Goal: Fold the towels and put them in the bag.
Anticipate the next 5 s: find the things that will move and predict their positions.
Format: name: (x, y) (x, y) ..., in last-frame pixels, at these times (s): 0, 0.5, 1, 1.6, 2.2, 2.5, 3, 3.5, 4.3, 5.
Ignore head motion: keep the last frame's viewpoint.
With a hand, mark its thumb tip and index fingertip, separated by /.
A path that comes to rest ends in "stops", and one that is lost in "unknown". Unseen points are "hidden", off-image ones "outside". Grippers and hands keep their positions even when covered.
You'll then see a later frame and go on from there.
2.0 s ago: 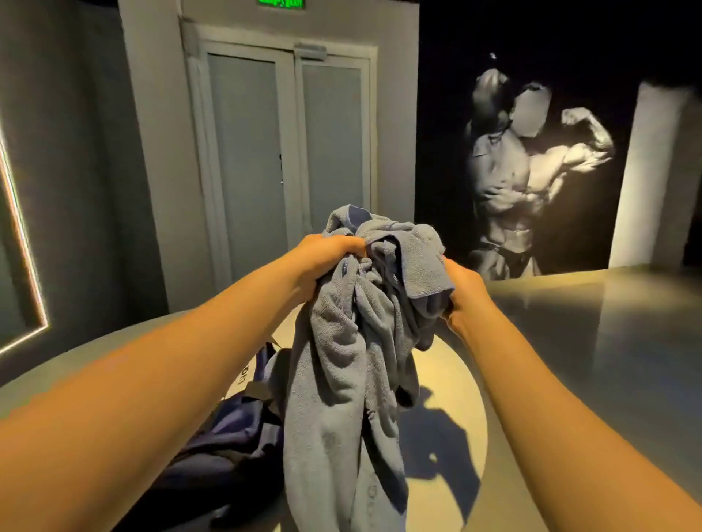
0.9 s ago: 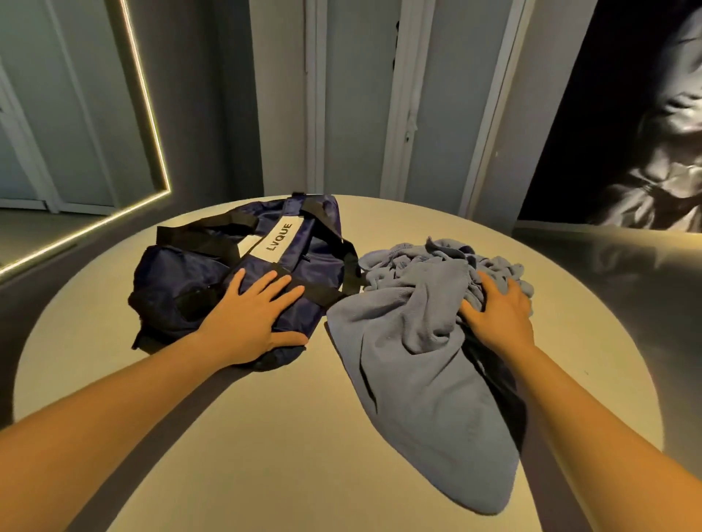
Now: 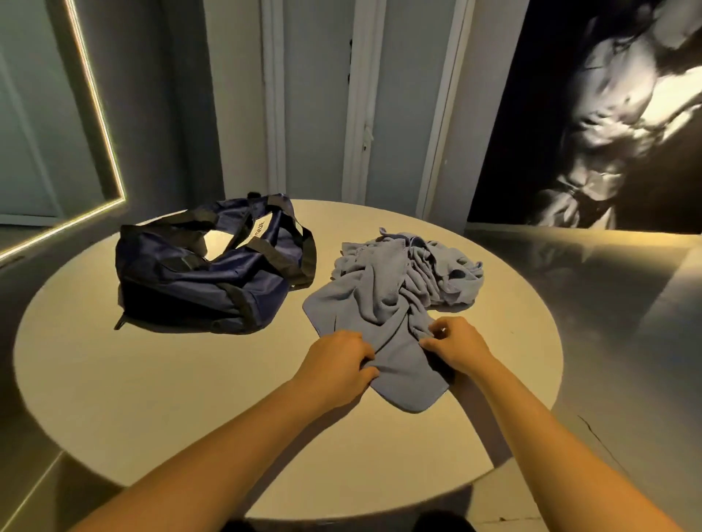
gray-blue Yoga Fitness towel: (378, 329) (372, 358) (343, 345) (287, 303) (351, 207) (344, 377) (375, 410) (352, 387) (306, 395) (330, 343)
left hand: (381, 365)/(371, 360) (380, 337)/(366, 331) (297, 322)/(302, 319) (197, 291)/(215, 281) (259, 153)/(264, 144) (263, 257)/(264, 279) (356, 280)/(354, 291) (300, 240)/(308, 248) (281, 284)/(277, 295) (317, 264)/(319, 275)
right hand: (419, 339)/(428, 333) (384, 323)/(388, 334) (395, 316)/(376, 305) (382, 234)/(380, 238) (363, 29)/(375, 56) (375, 262)/(383, 267) (418, 362)/(441, 372) (344, 283)/(345, 291) (296, 367)/(325, 362) (366, 289)/(374, 305)

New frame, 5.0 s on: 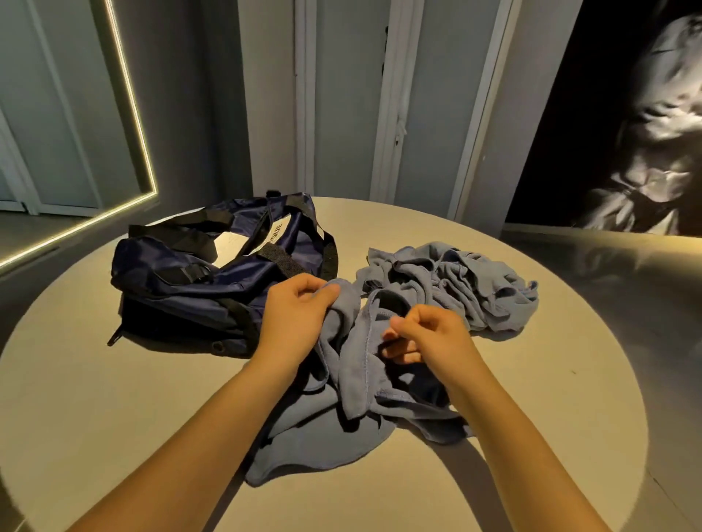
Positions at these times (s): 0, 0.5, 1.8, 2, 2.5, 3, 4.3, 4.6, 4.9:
gray-blue Yoga Fitness towel: (346, 384) (340, 386) (337, 401) (337, 401) (336, 405) (338, 406) (371, 332) stops
left hand: (334, 283)/(335, 297) (320, 283)/(323, 290) (334, 311)/(340, 309) (338, 310)/(340, 314) (341, 307)/(349, 304) (345, 302)/(350, 303) (309, 342)/(307, 349) (329, 353)/(313, 345) (308, 314)/(302, 336)
right hand: (392, 317)/(402, 339) (384, 314)/(383, 295) (357, 299)/(361, 314) (365, 288)/(368, 303) (350, 294)/(356, 301) (355, 296)/(350, 305) (408, 237)/(402, 232) (403, 241)/(397, 237) (400, 243)/(396, 241)

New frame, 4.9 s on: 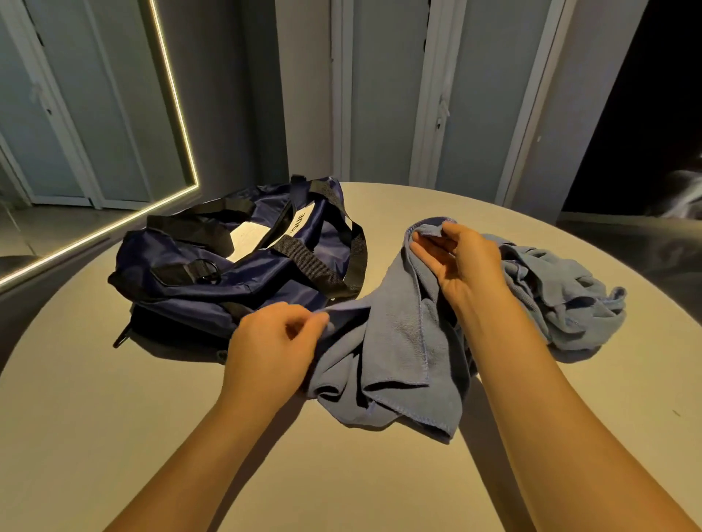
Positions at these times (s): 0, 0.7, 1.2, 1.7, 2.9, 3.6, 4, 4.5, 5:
gray-blue Yoga Fitness towel: (395, 340) (413, 320) (413, 319) (409, 331) (373, 340) (402, 515) (399, 498) (393, 442) (390, 424)
left hand: (323, 313)/(315, 340) (443, 384)/(416, 381) (417, 371)/(409, 378) (340, 304)/(343, 326) outside unknown
right hand: (437, 230)/(432, 228) (440, 227)/(447, 233) (456, 226)/(462, 233) (471, 223)/(467, 230) outside unknown

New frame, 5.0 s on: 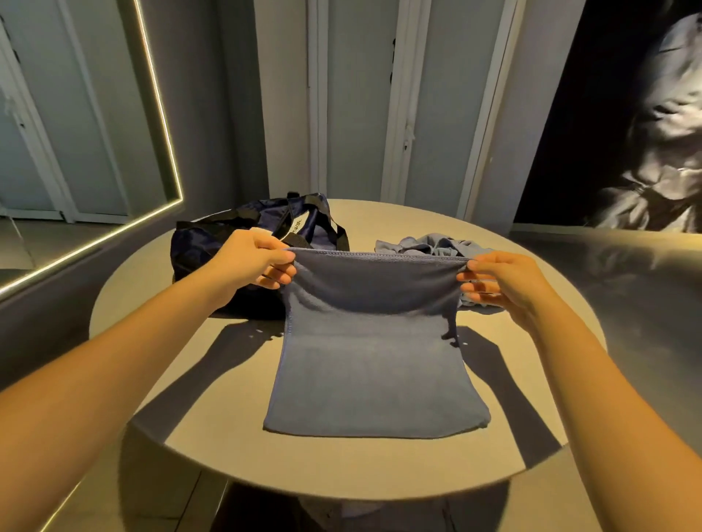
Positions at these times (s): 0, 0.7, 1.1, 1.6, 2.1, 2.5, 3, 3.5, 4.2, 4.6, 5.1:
gray-blue Yoga Fitness towel: (373, 349) (374, 389) (379, 389) (379, 386) (380, 387) (381, 390) (371, 398) (366, 399) stops
left hand: (292, 255)/(294, 257) (275, 396)/(273, 400) (272, 428)/(269, 430) (368, 388)/(351, 348) (344, 434)/(350, 406) (360, 425)/(336, 414) (420, 383)/(415, 343) (414, 387)/(415, 346) (415, 387)/(415, 346) (416, 381)/(413, 344) (379, 395)/(367, 343)
right hand: (469, 265)/(466, 267) (483, 390)/(483, 392) (489, 405)/(489, 399) (490, 388)/(485, 402) (483, 404)/(493, 423) (479, 413)/(485, 400) (476, 360)/(449, 339) (464, 369)/(459, 359) (455, 366)/(448, 359) (472, 360)/(462, 358) (473, 376)/(478, 367)

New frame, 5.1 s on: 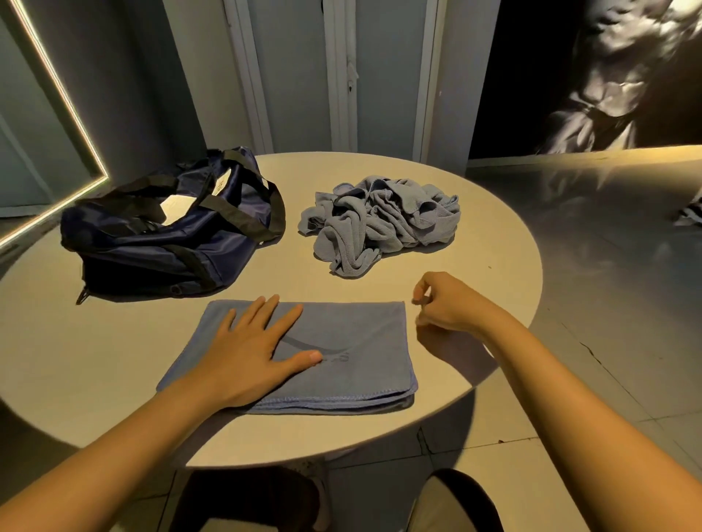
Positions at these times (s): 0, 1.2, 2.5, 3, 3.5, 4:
gray-blue Yoga Fitness towel: (302, 356) (262, 358) (277, 355) (313, 363) (317, 192) (300, 356)
left hand: (312, 352)/(302, 302) (373, 380)/(364, 375) (310, 312)/(309, 302) (379, 294)/(347, 265) (243, 88)/(254, 79) (238, 399)/(246, 395)
right hand: (413, 317)/(418, 308) (414, 349)/(406, 362) (377, 363)/(388, 363) (422, 318)/(430, 325) (366, 69)/(354, 68) (373, 374)/(357, 376)

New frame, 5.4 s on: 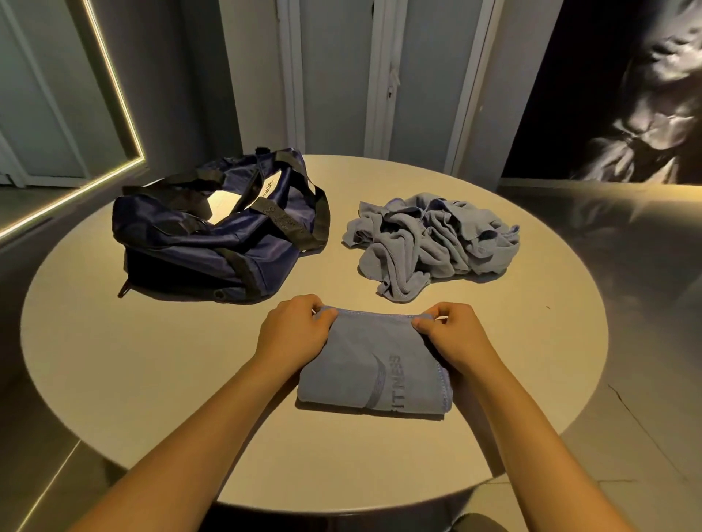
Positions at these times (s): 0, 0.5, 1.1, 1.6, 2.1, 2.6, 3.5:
gray-blue Yoga Fitness towel: (375, 362) (374, 362) (376, 368) (377, 364) (381, 355) (373, 338) (361, 376)
left hand: (330, 301)/(324, 308) (373, 356)/(386, 322) (356, 426)/(364, 367) (325, 380)/(339, 369) (327, 331)/(329, 347) (320, 304)/(312, 312) (362, 374)/(332, 374)
right hand: (414, 319)/(419, 328) (416, 319)/(428, 323) (399, 425)/(395, 365) (423, 412)/(409, 371) (427, 345)/(432, 358) (420, 307)/(429, 333) (408, 340)/(379, 342)

